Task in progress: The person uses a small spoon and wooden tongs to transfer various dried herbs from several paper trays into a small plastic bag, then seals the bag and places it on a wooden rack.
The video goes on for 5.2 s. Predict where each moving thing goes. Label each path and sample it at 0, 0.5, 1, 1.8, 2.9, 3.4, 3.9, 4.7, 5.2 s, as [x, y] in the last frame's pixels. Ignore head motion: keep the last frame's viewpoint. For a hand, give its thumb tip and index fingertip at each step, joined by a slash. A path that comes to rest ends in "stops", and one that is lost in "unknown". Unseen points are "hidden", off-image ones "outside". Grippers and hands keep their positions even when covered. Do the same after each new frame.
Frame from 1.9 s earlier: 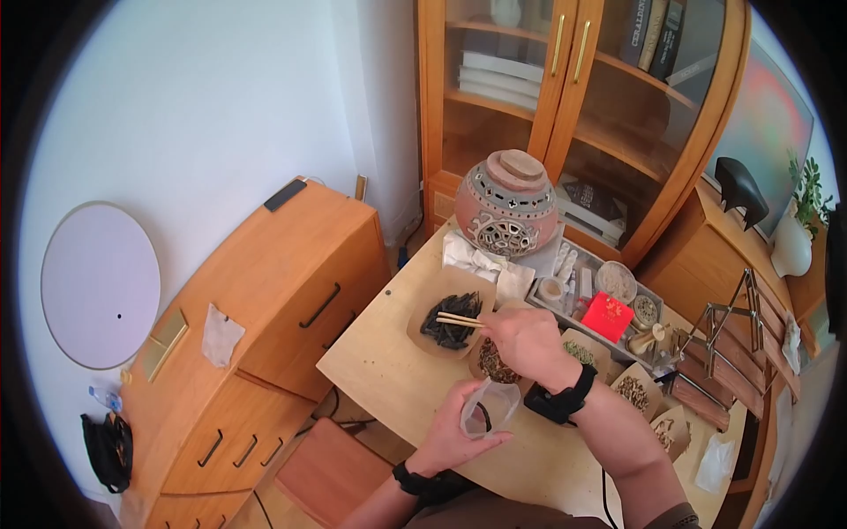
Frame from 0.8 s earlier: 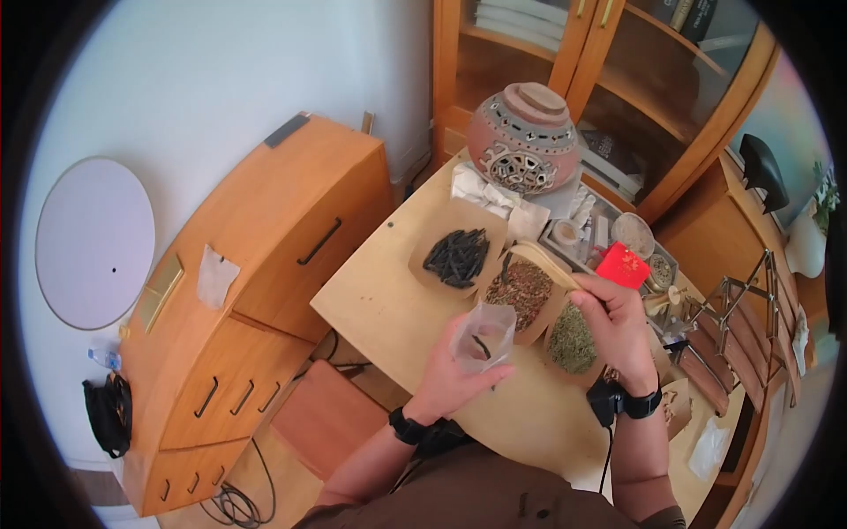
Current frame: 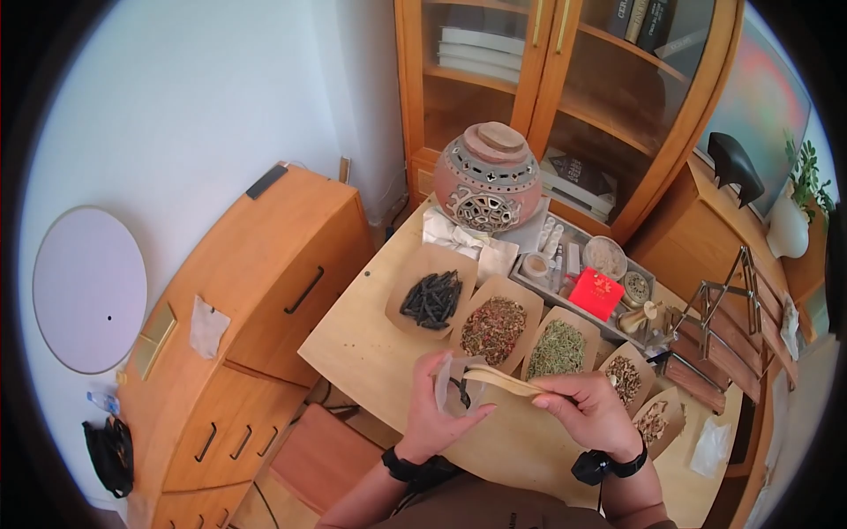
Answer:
wooden tongs: [511, 384] [529, 357] [479, 320] [469, 320] [514, 400] [537, 328] [465, 292] [453, 275] [498, 270]
dark dried herb strip: hidden hidden hidden hidden hidden hidden hidden [420, 280] [456, 271]
right hand: [534, 403]/[531, 387] [552, 385]/[549, 366] [503, 333]/[503, 320] [490, 330]/[491, 323] [539, 423]/[540, 411] [558, 359]/[557, 347] [489, 311]/[485, 293] [472, 292]/[474, 283] [516, 294]/[511, 281]

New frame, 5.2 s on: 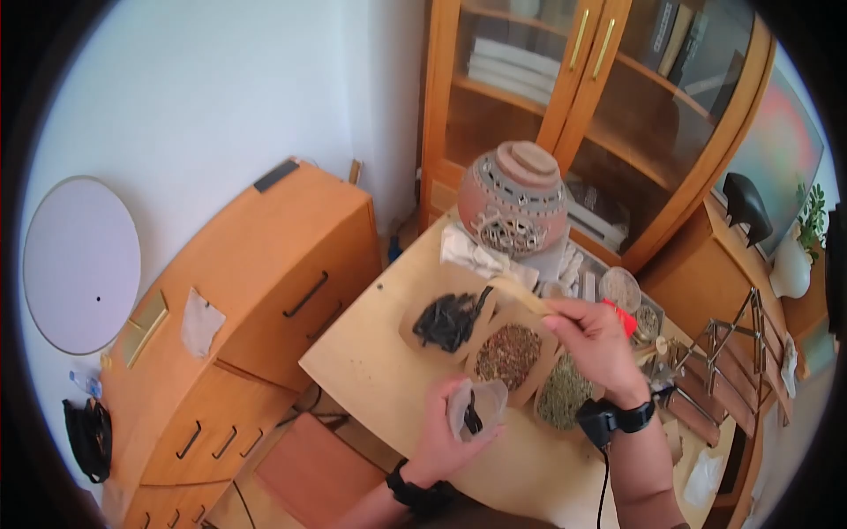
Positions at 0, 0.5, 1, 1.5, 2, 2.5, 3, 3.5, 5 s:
wooden tongs: [527, 299] [532, 403] [527, 395] [498, 343] [445, 341] [463, 317] [482, 341] [517, 326] [535, 426]
dark dried herb strip: [483, 296] [479, 399] hidden hidden hidden hidden hidden hidden hidden
left hand: [500, 431]/[463, 383] [500, 431]/[464, 381] [501, 430]/[465, 383] [503, 433]/[472, 387] [502, 432]/[472, 387] [505, 432]/[471, 387] [504, 431]/[471, 386] [503, 435]/[462, 383] [504, 442]/[484, 390]
right hand: [544, 325]/[539, 311] [561, 420]/[554, 399] [556, 413]/[552, 391] [521, 360]/[519, 342] [481, 346]/[478, 339] [498, 333]/[487, 318] [498, 352]/[502, 346] [539, 345]/[538, 333] [573, 438]/[588, 434]

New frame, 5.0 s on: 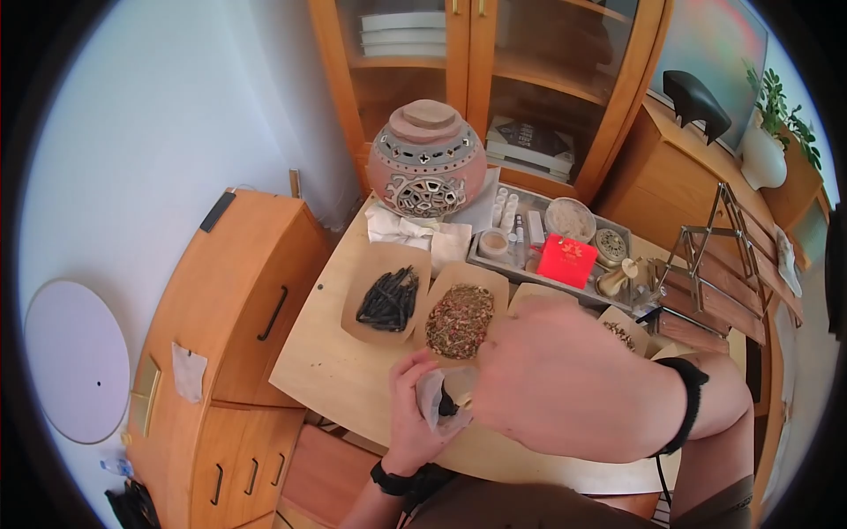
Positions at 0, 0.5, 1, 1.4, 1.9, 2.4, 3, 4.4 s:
small translucent bag: [443, 399] [436, 399] [423, 399] [419, 396] [430, 396] [427, 393] [423, 399] [439, 392]
wooden tongs: [466, 398] [460, 370] [458, 363] [445, 404] [428, 401] [435, 396] [439, 387] [427, 303]
left hand: [474, 412]/[432, 364] [474, 412]/[422, 362] [470, 410]/[409, 362] [464, 409]/[405, 368] [465, 406]/[408, 366] [461, 405]/[406, 365] [468, 407]/[409, 363] [469, 406]/[419, 364]
right hand: [516, 404]/[533, 397] [519, 376]/[519, 364] [538, 381]/[506, 341] [501, 433]/[484, 414] [476, 431]/[472, 418] [491, 431]/[489, 414] [483, 421]/[477, 407] [453, 309]/[455, 304]

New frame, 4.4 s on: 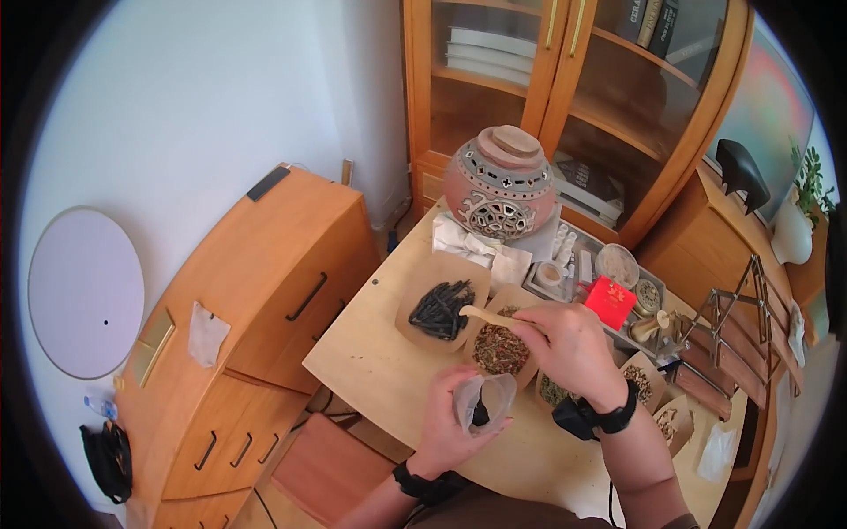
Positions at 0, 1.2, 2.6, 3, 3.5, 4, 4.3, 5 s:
wooden tongs: [496, 319] [494, 314] [495, 312] [516, 308] [540, 389] [518, 402] [512, 399] [502, 409]
dark dried herb strip: hidden hidden [459, 300] [468, 287] [482, 374] [476, 394] hidden hidden
left hand: [506, 421]/[472, 374] [506, 420]/[470, 373] [504, 420]/[467, 372] [503, 419]/[465, 372] [503, 419]/[461, 368] [502, 419]/[457, 369] [508, 421]/[467, 371] [499, 417]/[455, 368]
right hand: [520, 328]/[521, 324] [514, 320]/[514, 311] [515, 323]/[515, 312] [537, 321]/[533, 308] [586, 402]/[583, 386] [561, 419]/[558, 404] [548, 415]/[543, 401] [547, 430]/[542, 407]

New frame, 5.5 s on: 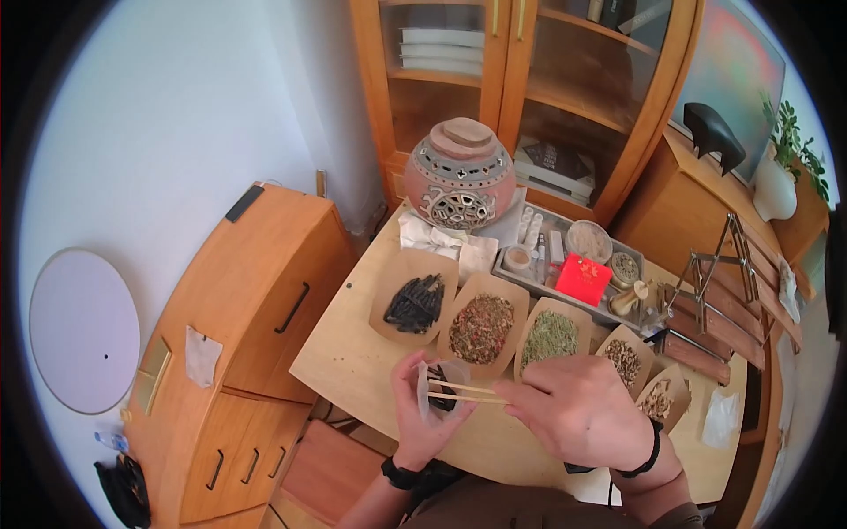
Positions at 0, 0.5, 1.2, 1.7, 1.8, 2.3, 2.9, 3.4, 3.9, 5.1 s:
wooden tongs: [468, 393] [485, 312] [455, 315] [443, 325] [446, 326] [456, 318] [492, 400] [513, 360] [525, 345] [492, 324]
right hand: [519, 411]/[509, 392] [511, 327]/[508, 312] [485, 329]/[485, 326] [474, 334]/[469, 325] [473, 334]/[467, 324] [486, 330]/[483, 320] [537, 413]/[532, 397] [552, 384]/[547, 360] [558, 372]/[555, 348] [528, 336]/[523, 320]

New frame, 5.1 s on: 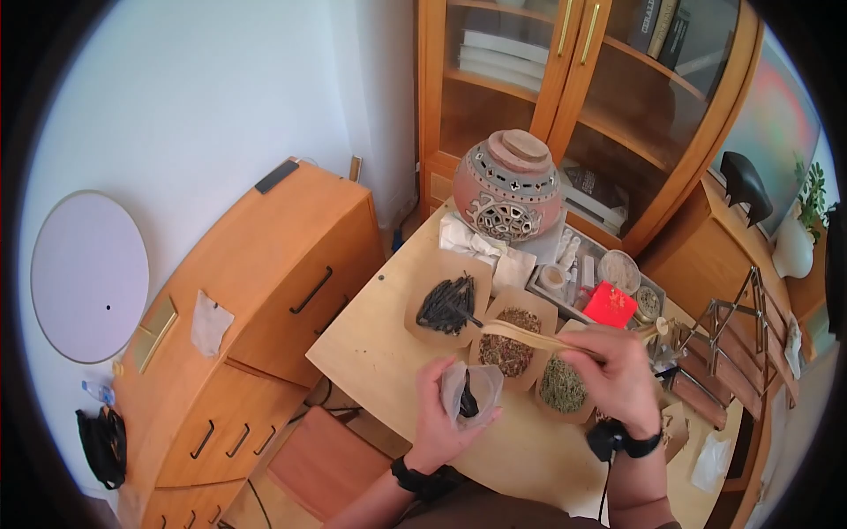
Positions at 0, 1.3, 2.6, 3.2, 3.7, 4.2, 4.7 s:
small translucent bag: [470, 394] [444, 388] [471, 410] [463, 403] [468, 403] stops
wooden tongs: [532, 339] [563, 403] [503, 401] [516, 394] [503, 396] [502, 401] [562, 356]
right hand: [565, 355]/[563, 339] [598, 430]/[601, 405] [542, 427]/[543, 417] [559, 427]/[564, 412] [542, 423]/[545, 413] [541, 426]/[542, 415] [589, 399]/[592, 379]

